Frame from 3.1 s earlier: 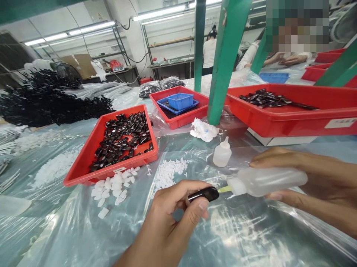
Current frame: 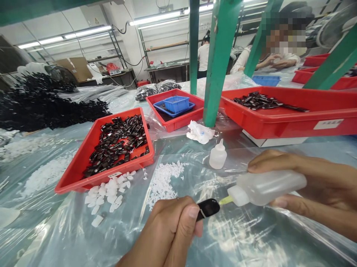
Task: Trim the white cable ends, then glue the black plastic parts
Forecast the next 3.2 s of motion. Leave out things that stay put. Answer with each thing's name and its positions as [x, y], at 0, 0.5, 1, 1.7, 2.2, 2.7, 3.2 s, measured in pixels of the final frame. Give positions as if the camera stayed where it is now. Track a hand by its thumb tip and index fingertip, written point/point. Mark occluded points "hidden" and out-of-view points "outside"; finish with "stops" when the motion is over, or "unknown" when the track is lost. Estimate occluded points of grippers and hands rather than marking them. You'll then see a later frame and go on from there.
translucent glue bottle with yellow nozzle: [267, 187] [266, 189] [268, 191] [261, 174] [257, 173] stops
glossy black plastic part: hidden [208, 212] [209, 213] [144, 154] [148, 160] [165, 172] [187, 191]
right hand: [267, 199]/[252, 178] [268, 204]/[252, 178] [266, 204]/[251, 179] [254, 182]/[250, 169] [229, 214]/[214, 203] [186, 174]/[187, 182] [193, 190]/[201, 193]

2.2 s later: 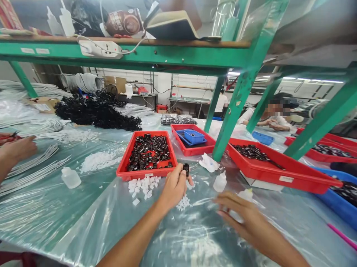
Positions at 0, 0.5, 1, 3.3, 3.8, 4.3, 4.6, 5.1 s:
glossy black plastic part: [186, 170] [194, 179] [203, 194] hidden hidden hidden hidden hidden
left hand: [186, 169]/[187, 176] [193, 179]/[193, 189] [201, 193]/[199, 203] outside outside unknown
right hand: [225, 208]/[217, 204] [200, 187]/[199, 193] [211, 188]/[211, 197] [241, 254]/[238, 254] [247, 255]/[250, 262] [241, 251]/[241, 259] [243, 251]/[240, 258] [244, 253]/[245, 262]

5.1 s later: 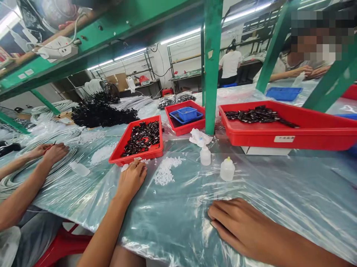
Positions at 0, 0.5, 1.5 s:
right hand: [216, 219]/[216, 226] [216, 216]/[211, 219] [214, 218]/[213, 223]

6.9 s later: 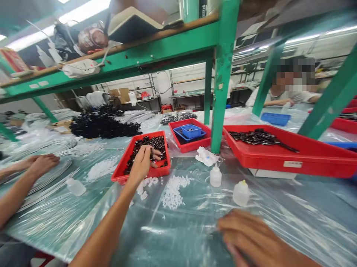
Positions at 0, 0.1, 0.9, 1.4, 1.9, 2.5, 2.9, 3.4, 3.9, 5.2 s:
translucent glue bottle with yellow nozzle: [241, 194] [241, 194] [241, 200] [239, 199] [233, 197] [232, 195] [232, 195] [238, 199] [247, 198] [246, 196]
glossy black plastic part: [151, 154] [175, 166] [208, 193] [203, 187] [210, 196] [224, 223] [208, 196] [210, 196] [209, 194] [212, 204]
left hand: [155, 149]/[159, 150] [173, 155]/[175, 158] [208, 193]/[212, 192] [205, 184]/[208, 186] [216, 197]/[210, 196] [224, 226]/[221, 225] [210, 194]/[213, 193] [212, 195]/[211, 191] [212, 194]/[211, 192] [215, 208]/[219, 196]

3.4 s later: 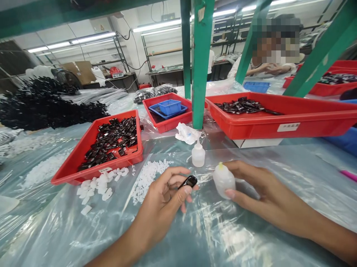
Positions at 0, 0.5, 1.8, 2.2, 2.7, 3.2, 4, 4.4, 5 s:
translucent glue bottle with yellow nozzle: [224, 181] [236, 178] [237, 178] [238, 178] [238, 177] [240, 178] [241, 178] [240, 181] [245, 181]
glossy black plastic part: [189, 182] [186, 182] [191, 194] [193, 195] [194, 196] [196, 196] [195, 196] [196, 198] [196, 203]
left hand: [191, 183]/[190, 175] [190, 181]/[190, 177] [196, 199]/[200, 182] [197, 200]/[201, 186] [196, 200]/[202, 184] [195, 202]/[204, 185] [190, 197]/[196, 209] [192, 196]/[189, 215] [193, 213]/[194, 209]
right hand: [220, 188]/[214, 175] [232, 184]/[220, 169] [231, 182]/[230, 170] [230, 183]/[230, 171] [232, 183]/[230, 170] [235, 184]/[233, 172] [234, 182]/[233, 169] [236, 190]/[233, 172] [238, 191]/[236, 174]

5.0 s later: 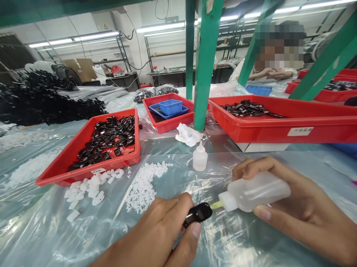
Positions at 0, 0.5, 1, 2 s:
glossy black plastic part: [199, 214] [200, 216] [200, 215] [202, 220]
left hand: [195, 226]/[196, 221] [193, 225]/[195, 223] [195, 224]/[194, 226] [195, 231]/[195, 231]

